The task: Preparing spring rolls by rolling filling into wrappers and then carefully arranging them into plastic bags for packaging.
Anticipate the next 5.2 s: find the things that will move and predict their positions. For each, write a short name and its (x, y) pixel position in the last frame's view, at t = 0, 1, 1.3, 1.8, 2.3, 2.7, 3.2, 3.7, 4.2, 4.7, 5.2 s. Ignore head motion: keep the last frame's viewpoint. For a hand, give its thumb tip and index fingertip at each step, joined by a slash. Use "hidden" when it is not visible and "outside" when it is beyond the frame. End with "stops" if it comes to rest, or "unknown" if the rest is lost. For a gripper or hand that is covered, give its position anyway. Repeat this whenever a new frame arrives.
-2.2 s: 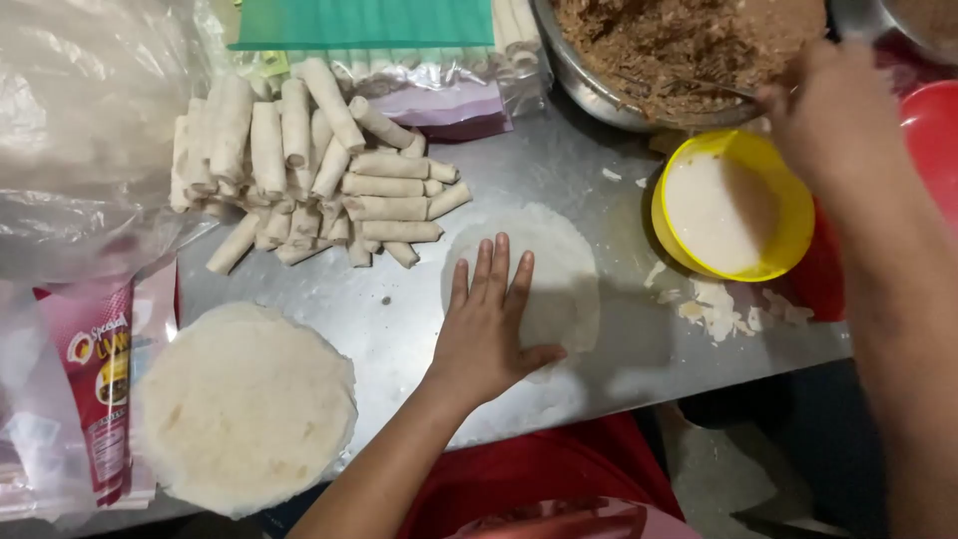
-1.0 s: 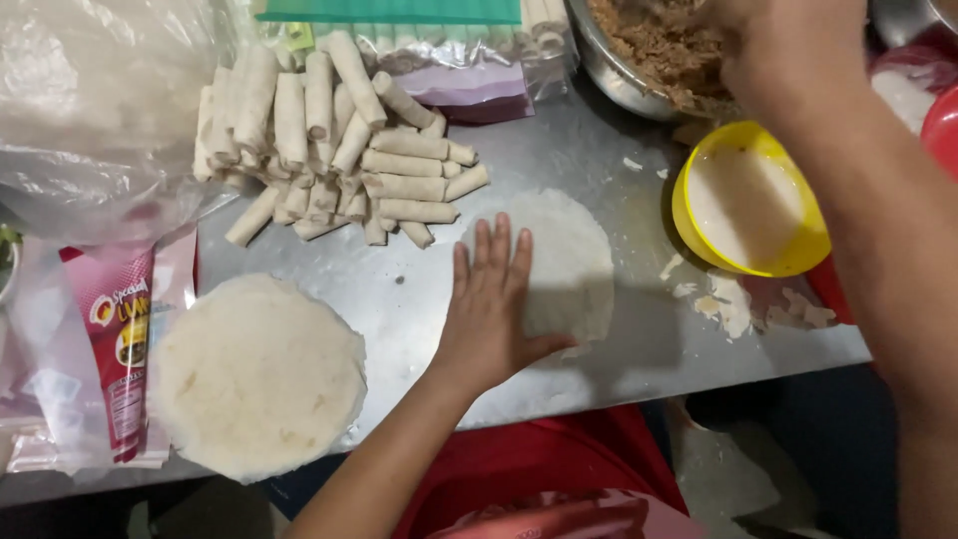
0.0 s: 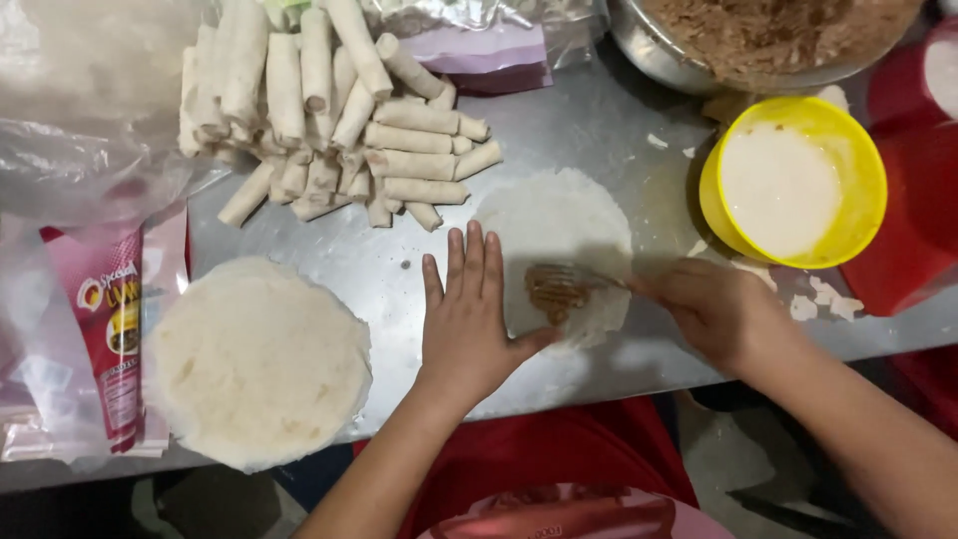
metal fork: (591, 279) (810, 52) stops
spring roll wrapper: (551, 258) (549, 240) (560, 252) (547, 263) (564, 253) (556, 253) (553, 250) (546, 295) (544, 310) (544, 288) (545, 287)
left hand: (559, 333)/(492, 236) (546, 286)/(545, 280) (540, 257)/(547, 257) (514, 324)/(523, 312) (545, 331)/(558, 285) (555, 335)/(564, 293) (528, 328)/(583, 292) (558, 372)/(571, 338) (563, 376)/(576, 339) (519, 312)/(519, 315) (546, 297)/(547, 292)
right hand: (663, 298)/(631, 282) (572, 292)/(556, 269) (545, 308)/(522, 294) (571, 316)/(561, 301) (585, 317)/(561, 293) (592, 333)/(567, 296) (734, 239)/(759, 175) (601, 262)/(550, 201) (549, 307)/(511, 263) (567, 320)/(560, 305) (565, 311)/(563, 301)

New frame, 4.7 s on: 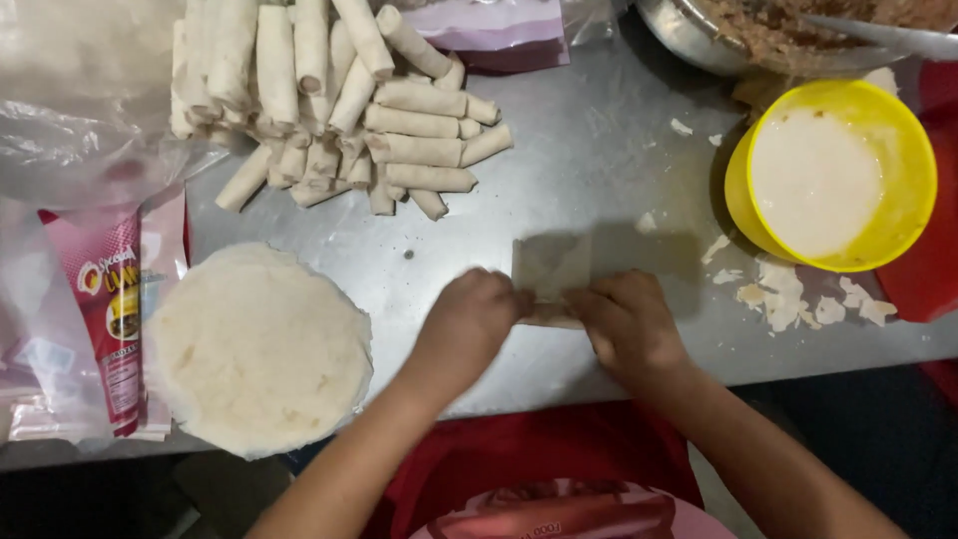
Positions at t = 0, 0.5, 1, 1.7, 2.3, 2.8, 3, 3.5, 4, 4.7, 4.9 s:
spring roll wrapper: (551, 284) (552, 284) (565, 260) (527, 308) (561, 270) (383, 322) (364, 348) (415, 312) (449, 285) (456, 292) (445, 297)
green plastic tray: outside outside outside outside outside outside outside (509, 313) (503, 323) (440, 356) (440, 356)
left hand: (524, 308)/(525, 310) (553, 295)/(554, 288) (546, 269)/(549, 272) (561, 349)/(569, 303) (555, 282)/(564, 253) (410, 337)/(402, 305) (400, 362)/(384, 310) (428, 320)/(436, 281) (438, 298)/(437, 265) (459, 302)/(458, 268) (465, 318)/(432, 250)
right hand: (575, 316)/(567, 300) (573, 308)/(571, 296) (577, 253)/(568, 275) (666, 298)/(652, 269) (573, 315)/(605, 255) outside outside (572, 368)/(557, 323) (506, 316)/(506, 244) (370, 73)/(381, 15) (440, 149)/(449, 112)

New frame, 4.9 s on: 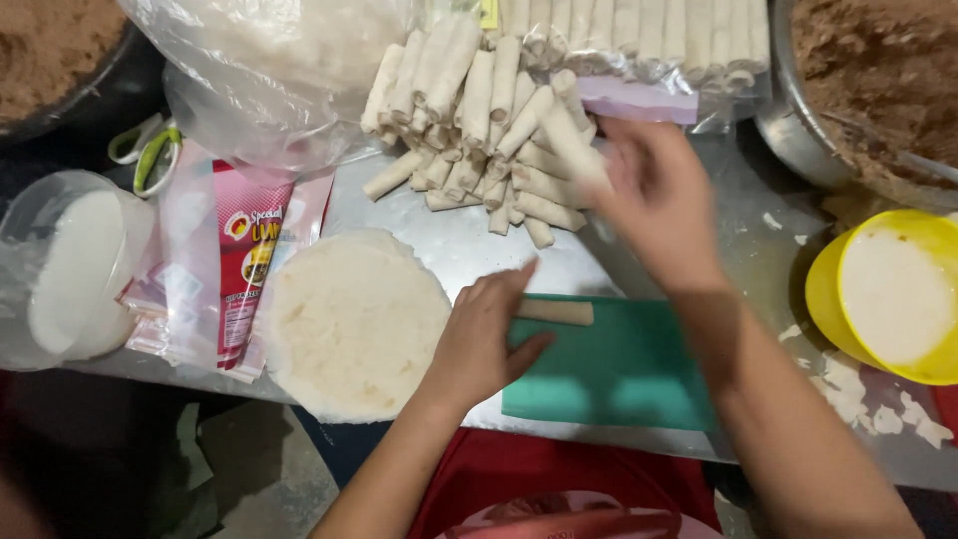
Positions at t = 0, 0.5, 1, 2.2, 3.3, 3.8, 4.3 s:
spring roll: (573, 147) (551, 316) (561, 307) stops
spring roll: (569, 96) (569, 96) (605, 139) (571, 334) (556, 331) stops
spring roll: hidden hidden hidden hidden (559, 380) (566, 357) (566, 357)
spring roll: hidden hidden hidden (604, 248) (604, 248) (622, 274) (560, 371)
left hand: (548, 337)/(537, 269) (547, 337)/(544, 265) (558, 348)/(525, 259) (563, 367)/(558, 274) (573, 417)/(549, 284) (566, 388)/(547, 285) (468, 353)/(471, 257)
right hand: (579, 185)/(596, 157) (586, 306)/(581, 301) (625, 163)/(623, 150) (614, 356)/(615, 319) (583, 400)/(578, 379) (644, 296)/(634, 279) (604, 368)/(595, 337)

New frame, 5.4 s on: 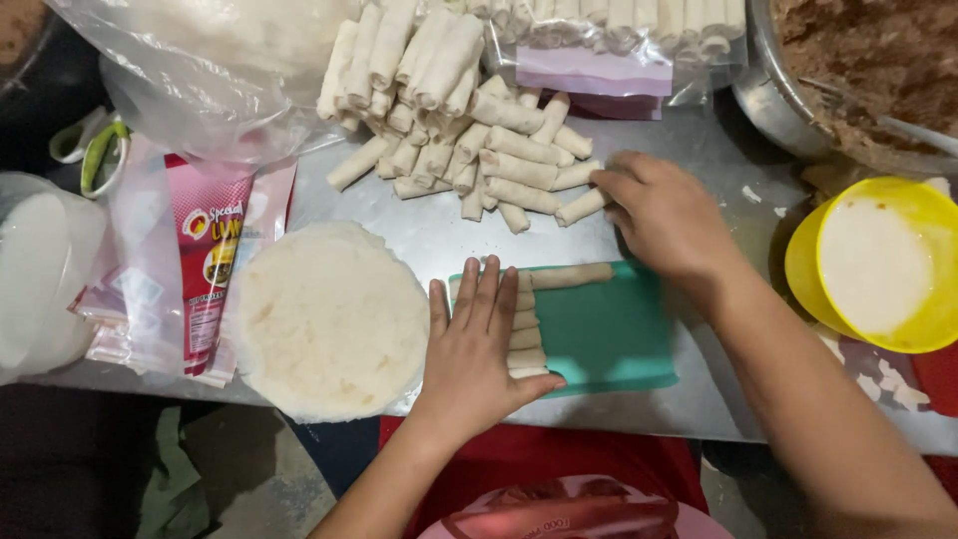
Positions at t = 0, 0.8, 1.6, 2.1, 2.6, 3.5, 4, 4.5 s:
spring roll: (587, 204) (538, 276) (562, 275) stops
spring roll: (522, 195) (522, 195) (583, 210) (561, 297) stops
spring roll: hidden hidden (519, 193) (519, 193) (522, 182) (572, 311) stops
spring roll: (519, 169) (519, 169) (519, 169) (519, 169) (536, 193) (581, 256) (575, 331) (575, 331)
left hand: (567, 385)/(511, 269) (549, 370)/(490, 255) (549, 382)/(481, 254) (539, 291)/(546, 248) (547, 315)/(547, 248) (556, 322)/(553, 250) (567, 353)/(558, 252) (563, 356)/(557, 249)
right hand: (605, 211)/(604, 192) (572, 279)/(573, 269) (587, 238)/(609, 219) (589, 306)/(592, 293) (541, 195)/(543, 175) (587, 278)/(599, 251) (568, 220)/(575, 216) (579, 213)/(590, 187)

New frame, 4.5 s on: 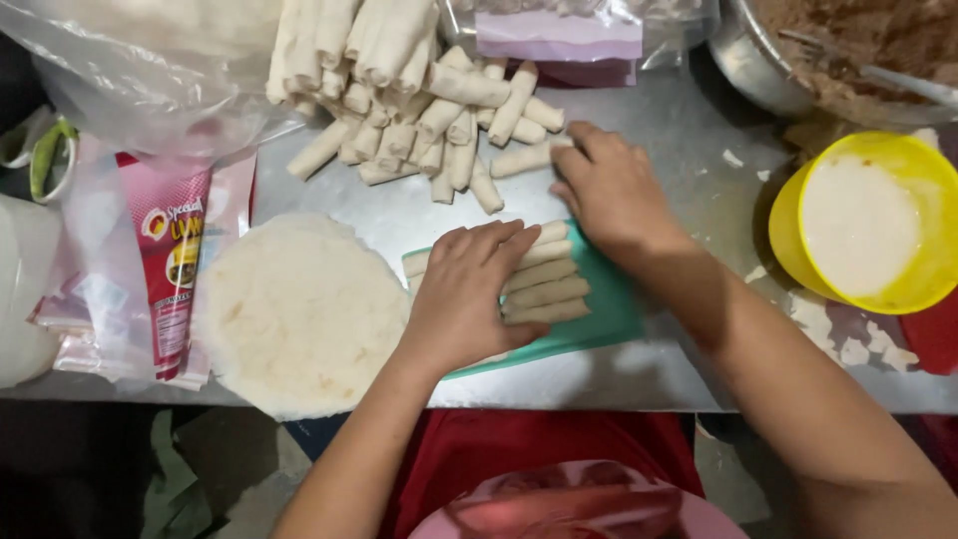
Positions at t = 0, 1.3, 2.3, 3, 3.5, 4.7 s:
spring roll: (527, 159) (554, 338) stops
spring roll: hidden hidden (536, 206) (454, 270) (472, 256) (472, 256)
spring roll: hidden hidden (578, 217) (575, 227) (551, 234) (551, 234)
spring roll: hidden hidden (521, 169) (521, 169) (519, 177) (474, 280)
left hand: (548, 341)/(536, 231) (470, 312)/(413, 220) (522, 318)/(460, 227) (464, 291)/(461, 246) (456, 282)/(467, 242) (384, 302)/(379, 224)
right hand: (559, 192)/(569, 164) (556, 285)/(562, 208) (568, 215)/(560, 183) (488, 265)/(478, 253) (546, 191)/(540, 172) (557, 285)/(554, 277)

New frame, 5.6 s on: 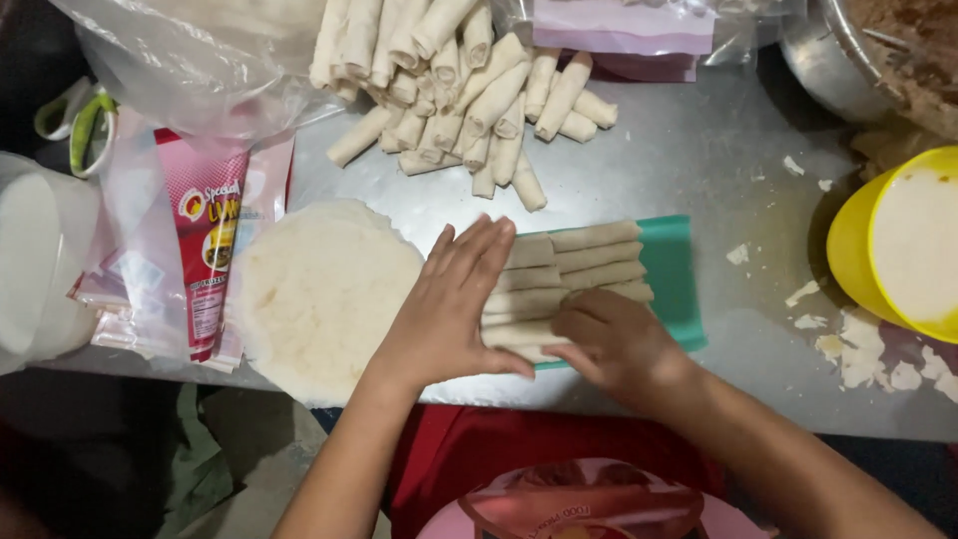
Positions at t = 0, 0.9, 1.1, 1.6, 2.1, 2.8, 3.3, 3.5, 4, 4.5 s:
spring roll: (563, 96) (556, 356) (526, 350) (519, 344) (519, 344) (519, 344) (519, 344) (519, 344) hidden hidden
spring roll: (540, 82) (540, 82) (540, 82) (536, 83) (628, 131) (562, 354) (515, 363) (517, 364) hidden hidden
spring roll: hidden (575, 110) (575, 110) (575, 110) (575, 110) (575, 110) (575, 110) (575, 110) (575, 110) (593, 233)
left hand: (539, 390)/(514, 224) (527, 333)/(522, 240) (534, 364)/(519, 237) (538, 357)/(522, 251) (545, 373)/(520, 254) (439, 374)/(429, 234) (402, 383)/(401, 255) (409, 377)/(401, 260) (601, 363)/(541, 237) (602, 349)/(544, 235)
right hand: (548, 349)/(555, 328) (583, 352)/(585, 335) (557, 360)/(553, 345) (555, 131)/(532, 96) (638, 143)/(642, 111) (590, 360)/(597, 350) (555, 360)/(541, 347) (560, 352)/(542, 344) (607, 195)/(605, 192) (630, 230)/(633, 222)

